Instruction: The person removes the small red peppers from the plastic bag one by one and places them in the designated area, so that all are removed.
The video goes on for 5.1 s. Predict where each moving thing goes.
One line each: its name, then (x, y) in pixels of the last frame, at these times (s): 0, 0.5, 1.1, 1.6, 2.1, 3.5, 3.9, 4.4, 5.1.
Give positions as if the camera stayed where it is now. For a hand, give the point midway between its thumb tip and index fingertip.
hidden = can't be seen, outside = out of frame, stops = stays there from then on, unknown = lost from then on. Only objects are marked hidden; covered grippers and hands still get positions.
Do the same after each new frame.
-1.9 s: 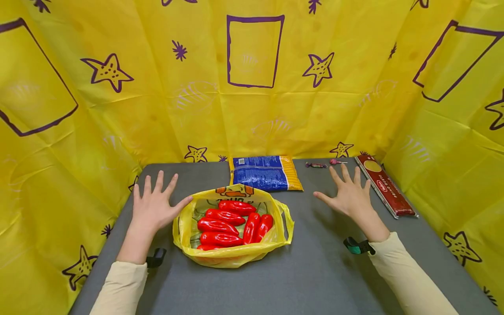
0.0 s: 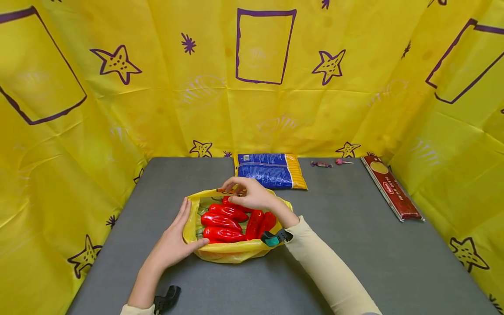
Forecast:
small red pepper: (238, 205) (238, 205) (237, 203) (238, 204) (240, 204) (247, 204) (266, 195) (301, 199) (306, 210)
right hand: (222, 196) (222, 200) (226, 202) (225, 203) (224, 202) (230, 198) (253, 184) (295, 188) (301, 199)

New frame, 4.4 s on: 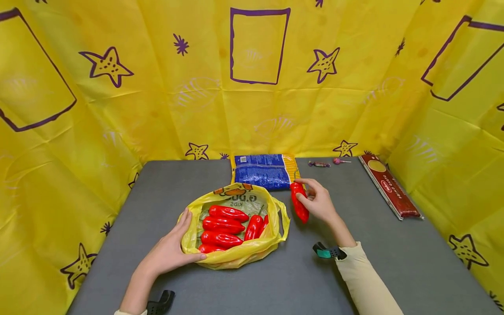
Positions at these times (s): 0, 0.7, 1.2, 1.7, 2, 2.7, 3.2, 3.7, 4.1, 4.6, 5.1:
small red pepper: (299, 202) (305, 213) (302, 211) stops
right hand: (293, 189) (299, 200) (299, 199) (299, 199) (299, 198) (299, 193) (261, 189) (221, 189) (208, 206) (212, 214) (212, 215)

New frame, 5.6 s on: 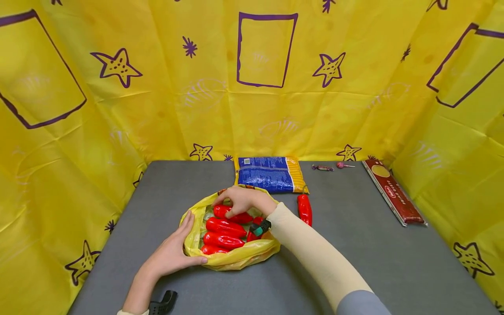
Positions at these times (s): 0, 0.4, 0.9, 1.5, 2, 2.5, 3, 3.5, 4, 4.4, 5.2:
small red pepper: (233, 214) (234, 214) (237, 214) (243, 213) (259, 212) (290, 217) (307, 209) (325, 204) (323, 211) stops
right hand: (216, 213) (217, 213) (218, 213) (225, 211) (244, 209) (279, 208) (302, 199) (322, 191) (319, 200) (320, 198) (322, 197)

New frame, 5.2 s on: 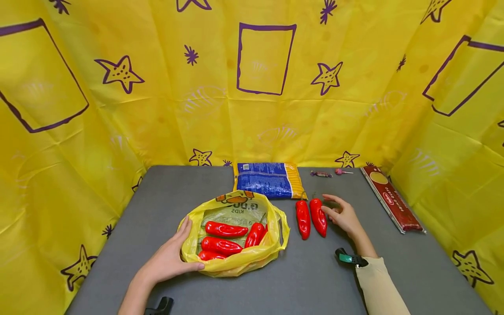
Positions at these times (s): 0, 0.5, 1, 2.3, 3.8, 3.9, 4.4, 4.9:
right hand: (321, 203) (320, 195) (302, 194) (207, 216) (207, 230) (208, 230) (212, 227) (214, 224)

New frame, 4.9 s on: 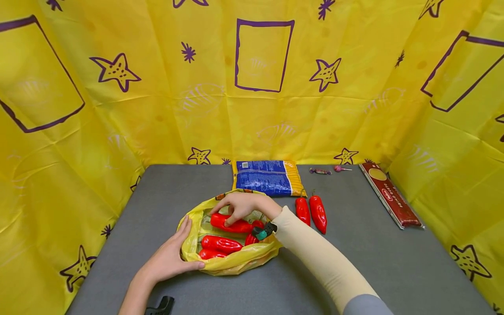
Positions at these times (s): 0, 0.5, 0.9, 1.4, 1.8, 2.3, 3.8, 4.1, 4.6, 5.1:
small red pepper: (232, 224) (242, 220) (264, 220) (289, 220) (295, 219) (323, 205) (337, 209) stops
right hand: (214, 223) (224, 214) (248, 212) (275, 209) (284, 209) (316, 193) (334, 198) (335, 197) (338, 192) (311, 190)

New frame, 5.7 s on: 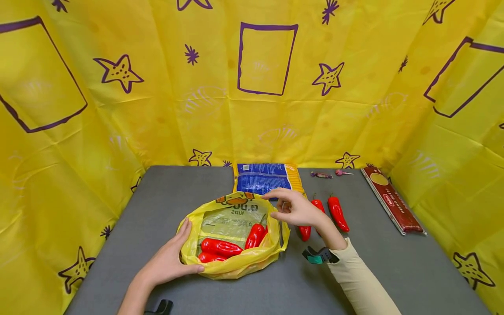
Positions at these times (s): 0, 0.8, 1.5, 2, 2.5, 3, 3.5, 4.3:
small red pepper: (220, 248) (220, 248) (220, 248) (221, 248) (221, 247) (222, 245) (224, 241) (240, 225)
right hand: (264, 207) (214, 209) (208, 242) (205, 248) (204, 249) (204, 245) (206, 241) (224, 220)

